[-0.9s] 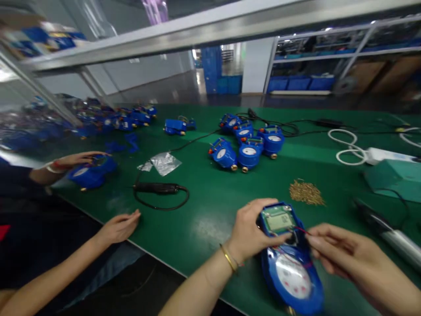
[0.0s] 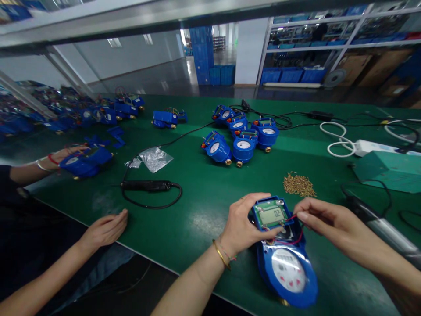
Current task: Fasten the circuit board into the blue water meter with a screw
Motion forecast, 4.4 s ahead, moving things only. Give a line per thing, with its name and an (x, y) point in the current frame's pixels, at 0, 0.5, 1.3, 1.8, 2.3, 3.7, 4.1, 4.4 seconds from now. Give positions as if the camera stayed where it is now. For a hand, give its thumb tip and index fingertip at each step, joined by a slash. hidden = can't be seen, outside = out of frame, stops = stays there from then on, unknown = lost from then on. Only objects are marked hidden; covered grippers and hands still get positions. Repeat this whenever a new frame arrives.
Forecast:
blue water meter: (284, 255) (283, 254) (286, 262) (284, 261) (287, 261) (289, 263) stops
green circuit board with LCD: (271, 215) (270, 213) (267, 210) (264, 209) (266, 213) (275, 228) (278, 231) (279, 232)
left hand: (285, 232)/(272, 198) (285, 231)/(270, 198) (283, 229)/(268, 199) (281, 226)/(265, 198) (283, 234)/(267, 200) (281, 247)/(276, 213) (284, 250)/(279, 214) (288, 253)/(281, 215)
right hand: (297, 212)/(296, 223) (290, 216)/(289, 224) (279, 238)/(277, 218) (271, 231)/(274, 229) (280, 225)/(276, 231) (286, 238)/(280, 243) (286, 241)/(277, 240) (287, 244)/(277, 237)

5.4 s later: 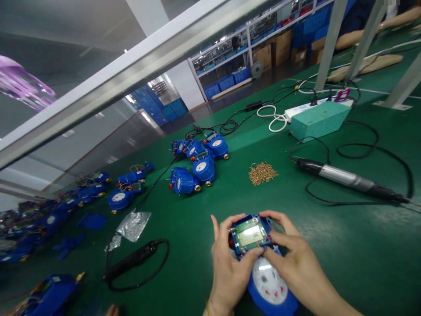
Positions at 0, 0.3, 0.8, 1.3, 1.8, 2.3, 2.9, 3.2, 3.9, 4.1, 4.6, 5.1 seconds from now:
blue water meter: (267, 270) (268, 272) (272, 271) (270, 272) (271, 273) (270, 273) (269, 273) (267, 272) (277, 270) stops
green circuit board with LCD: (250, 234) (251, 232) (259, 231) (257, 234) (257, 235) (258, 235) (257, 235) (258, 234) (274, 228) (273, 229) (271, 232) (270, 232)
left hand: (260, 247)/(242, 220) (264, 244)/(243, 218) (272, 246)/(250, 218) (273, 248)/(250, 219) (275, 254)/(251, 220) (267, 255)/(252, 220) (268, 257)/(254, 218) (270, 264)/(253, 221) (274, 258)/(257, 221) (270, 242)/(258, 225) (257, 233)/(258, 222) (255, 236)/(255, 218)
right hand: (261, 241)/(255, 246) (263, 240)/(261, 248) (274, 248)/(266, 234) (281, 236)/(277, 238) (278, 246)/(274, 235) (275, 254)/(274, 233) (264, 256)/(279, 235) (271, 253)/(266, 214) (276, 243)/(271, 201) (277, 244)/(271, 201) (275, 246)/(266, 216) (273, 246)/(264, 219)

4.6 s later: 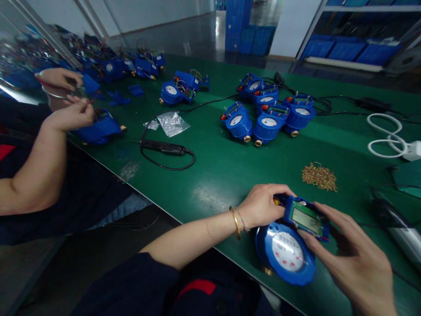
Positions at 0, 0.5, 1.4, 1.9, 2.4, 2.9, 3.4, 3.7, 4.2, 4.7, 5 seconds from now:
blue water meter: (287, 242) (287, 242) (288, 244) (289, 243) (285, 240) (284, 240) (284, 240) (283, 239) (282, 236) stops
green circuit board with LCD: (307, 219) (306, 219) (308, 222) (306, 219) (305, 219) (305, 220) (303, 219) (301, 218) (297, 214) stops
left hand: (286, 208)/(297, 203) (284, 209)/(297, 199) (298, 232)/(302, 203) (292, 229)/(290, 207) (289, 227)/(299, 204) (287, 229)/(301, 203) (294, 231)/(301, 203) (292, 229)/(299, 203) (291, 227)/(295, 198) (286, 224)/(292, 197) (286, 224)/(293, 197)
right hand: (303, 230)/(315, 207) (301, 229)/(312, 207) (305, 230)/(312, 204) (304, 229)/(309, 206) (302, 229)/(309, 206) (302, 228)/(311, 207) (304, 237)/(312, 205) (306, 233)/(311, 205) (300, 228)/(309, 200) (324, 240)/(320, 234) (321, 236)/(314, 233)

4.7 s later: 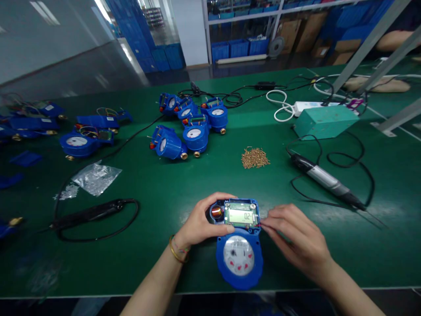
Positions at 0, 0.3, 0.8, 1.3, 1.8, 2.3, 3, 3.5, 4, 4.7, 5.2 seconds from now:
blue water meter: (238, 244) (238, 245) (239, 246) (240, 247) (241, 245) (243, 246) (246, 247) (246, 247) stops
right hand: (269, 226)/(263, 226) (266, 224)/(260, 226) (268, 225)/(266, 229) (269, 224)/(266, 229) (267, 222)/(266, 227) (266, 224)/(266, 228) (271, 225)/(271, 229) (267, 220)/(268, 230) (268, 220)/(268, 229) (269, 228)/(267, 226) (268, 231)/(260, 222)

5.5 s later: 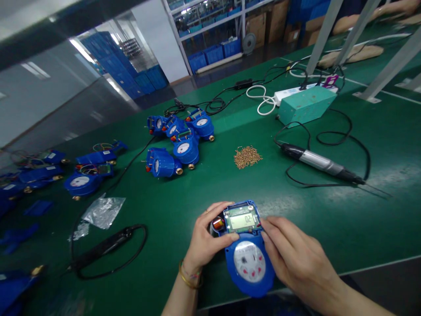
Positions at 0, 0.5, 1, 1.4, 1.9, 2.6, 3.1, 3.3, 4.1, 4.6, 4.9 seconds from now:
left hand: (240, 237)/(234, 206) (242, 239)/(234, 206) (246, 240)/(237, 206) (249, 241)/(239, 206) stops
right hand: (267, 235)/(259, 224) (269, 227)/(261, 225) (271, 228)/(266, 226) (272, 228)/(268, 226) (274, 232)/(269, 228) (264, 223)/(267, 225) (276, 227)/(268, 223) (275, 227)/(268, 223) (272, 229)/(271, 232) (269, 225)/(276, 229) (261, 227)/(277, 242)

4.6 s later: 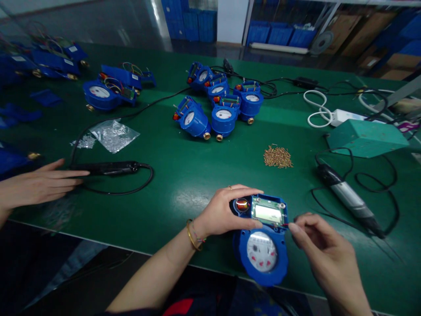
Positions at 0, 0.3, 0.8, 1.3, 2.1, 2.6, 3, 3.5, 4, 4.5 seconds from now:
blue water meter: (261, 241) (262, 241) (261, 242) (260, 239) (258, 241) (259, 239) (259, 239) (261, 238) (263, 245) (258, 230)
left hand: (267, 232)/(266, 195) (267, 232)/(266, 195) (268, 232)/(266, 196) (264, 231)/(261, 196) (259, 230)/(256, 197) (257, 227)/(259, 196) (254, 223)/(255, 194) (259, 225)/(256, 196) (263, 235)/(256, 200) (261, 248)/(255, 201)
right hand: (290, 226)/(294, 232) (289, 224)/(294, 244) (278, 221)/(295, 239) (297, 228)/(292, 225) (289, 233)/(283, 225) (292, 235)/(282, 220) (289, 241)/(286, 216) (281, 240)/(283, 218) (294, 212)/(290, 196) (268, 145)/(269, 145)

